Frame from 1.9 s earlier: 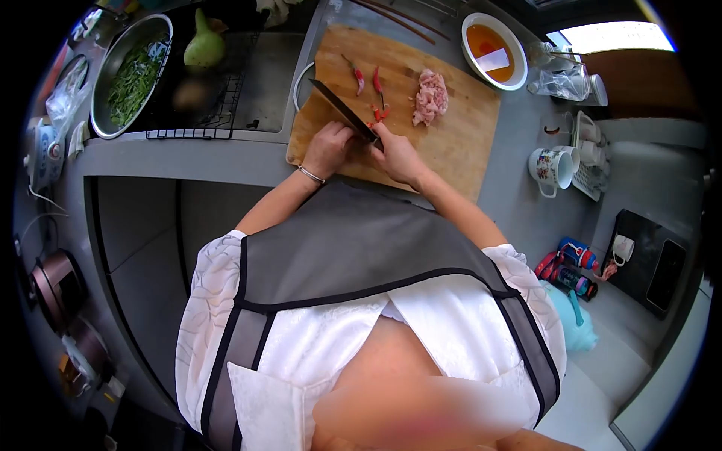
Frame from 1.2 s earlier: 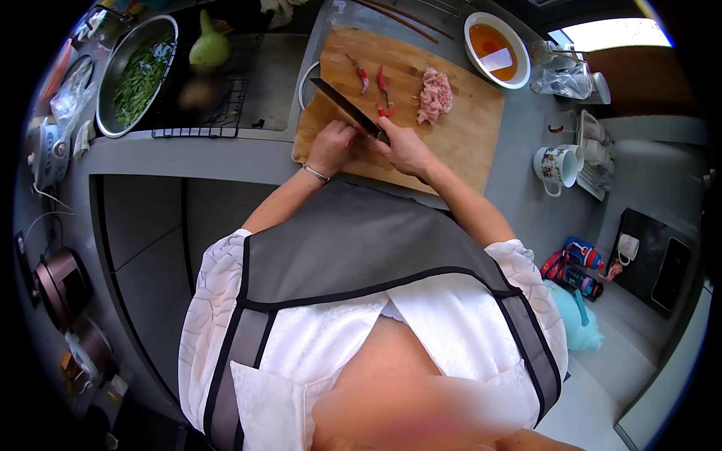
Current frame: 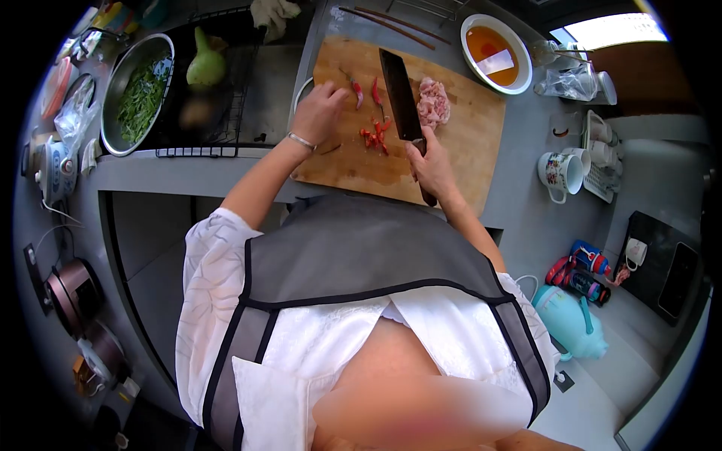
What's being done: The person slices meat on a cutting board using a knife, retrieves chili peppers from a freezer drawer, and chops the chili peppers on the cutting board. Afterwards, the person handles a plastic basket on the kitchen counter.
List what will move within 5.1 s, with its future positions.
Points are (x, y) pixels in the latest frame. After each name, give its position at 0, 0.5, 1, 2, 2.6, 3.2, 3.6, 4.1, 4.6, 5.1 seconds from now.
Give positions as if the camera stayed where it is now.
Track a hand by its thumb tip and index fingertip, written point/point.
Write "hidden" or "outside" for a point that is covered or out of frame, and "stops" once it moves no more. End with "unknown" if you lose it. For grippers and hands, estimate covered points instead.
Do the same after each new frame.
kitchen cleaver with dark blade: (404, 107) (364, 123) (369, 126) (356, 117) (351, 110) (344, 116) (342, 123) stops
red chili pepper: (358, 92) (329, 96) (365, 137) hidden hidden hidden hidden hidden hidden hidden
left hand: (343, 105)/(343, 99) (323, 107)/(323, 99) (358, 143)/(365, 138) (356, 145)/(362, 138) (359, 141)/(357, 137) (359, 141)/(359, 136) (354, 145)/(354, 141) (348, 145)/(350, 141) (347, 140)/(352, 135) (341, 143)/(347, 137)
right hand: (407, 145)/(412, 138) (379, 157)/(383, 148) (394, 159)/(397, 147) (381, 153)/(383, 139) (374, 137)/(378, 126) (372, 144)/(376, 133) (367, 153)/(370, 143) (368, 150)/(371, 139) (371, 154)/(377, 143) (366, 157)/(370, 146)

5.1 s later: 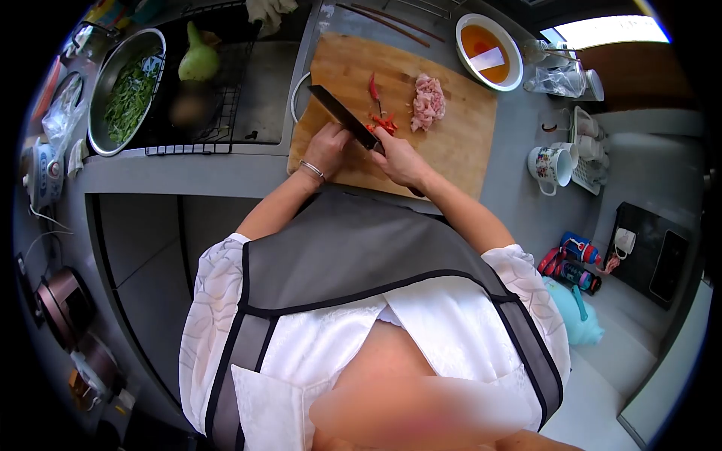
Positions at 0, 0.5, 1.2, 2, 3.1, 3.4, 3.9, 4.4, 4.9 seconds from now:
kitchen cleaver with dark blade: (349, 121) (413, 99) (376, 142) (370, 119) (363, 119) (364, 119) (364, 122) (360, 116) (361, 116)
red chili pepper: (373, 89) (373, 89) (313, 84) (373, 135) (375, 141) (375, 142) hidden hidden hidden
left hand: (346, 139)/(351, 134) (360, 110)/(360, 107) (314, 92)/(307, 90) (367, 139)/(377, 132) (367, 144)/(373, 139) (366, 146)/(371, 140) (364, 140)/(370, 135) (364, 142)/(368, 139) (363, 136)/(369, 132)
right hand: (372, 153)/(376, 141) (422, 137)/(425, 128) (402, 176)/(404, 165) (397, 155)/(400, 145) (390, 154)/(393, 144) (390, 150)/(393, 140) (388, 153)/(392, 143) (383, 146)/(387, 135) (386, 143)/(389, 133)

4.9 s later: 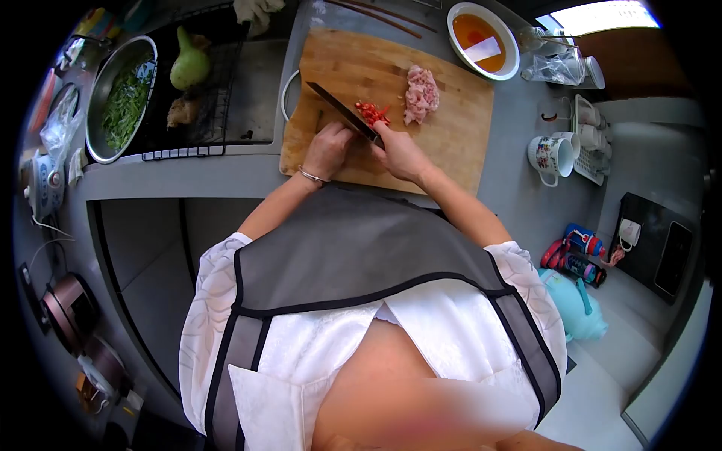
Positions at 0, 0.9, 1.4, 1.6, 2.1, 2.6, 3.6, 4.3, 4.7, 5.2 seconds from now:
kitchen cleaver with dark blade: (347, 115) (348, 112) (397, 108) (380, 106) (377, 108) (369, 104) stops
green chili stems: (334, 143) (334, 143) (334, 143) (344, 133) (337, 127) (320, 123) (310, 127) (385, 298) (427, 341) hidden
left hand: (349, 138)/(356, 133) (352, 141)/(359, 136) (326, 136)/(317, 124) (329, 135)/(324, 130) (326, 132)/(324, 129) (272, 107)/(275, 104) (226, 104)/(231, 103) (261, 196)/(266, 187) (380, 238)/(384, 227) (420, 334)/(424, 311)
right hand: (373, 145)/(376, 134) (373, 146)/(374, 134) (407, 151)/(417, 139) (389, 145)/(399, 132) (384, 144)/(393, 134) (333, 131)/(335, 130) (314, 133)/(319, 134) (384, 298)/(383, 295) (427, 340)/(426, 340) (435, 370)/(430, 368)

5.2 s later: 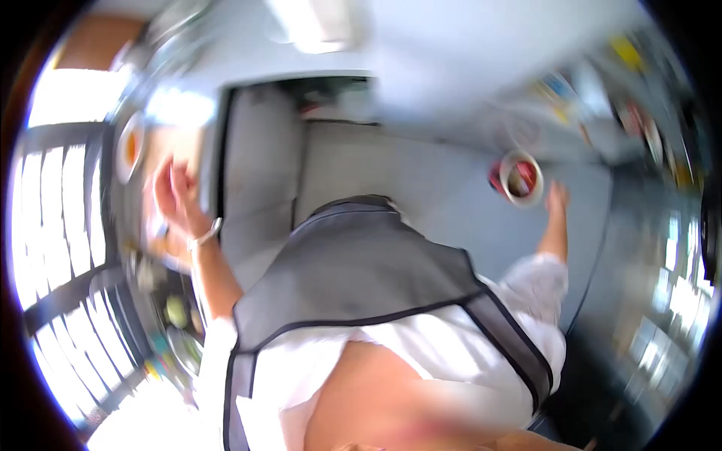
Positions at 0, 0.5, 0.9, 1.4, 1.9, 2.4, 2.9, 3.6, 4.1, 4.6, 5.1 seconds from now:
left hand: (174, 168)/(173, 158) (64, 293)/(59, 282) (141, 253)/(143, 250) (173, 277)/(173, 274) (215, 395)/(213, 394) (218, 432)/(217, 430) (195, 433)/(196, 431) (199, 430)/(201, 428) (200, 428)/(202, 426) (197, 422)/(194, 419) (235, 438)/(229, 437)
right hand: (551, 177)/(548, 183) (281, 162)/(274, 154) (214, 146)/(201, 137) (193, 169)/(191, 165) (206, 352)/(204, 350) (160, 375)/(157, 376) (133, 376)/(118, 373) (125, 377)/(120, 371) (129, 371)/(126, 364) (143, 378)/(142, 375) (259, 347)/(258, 343)

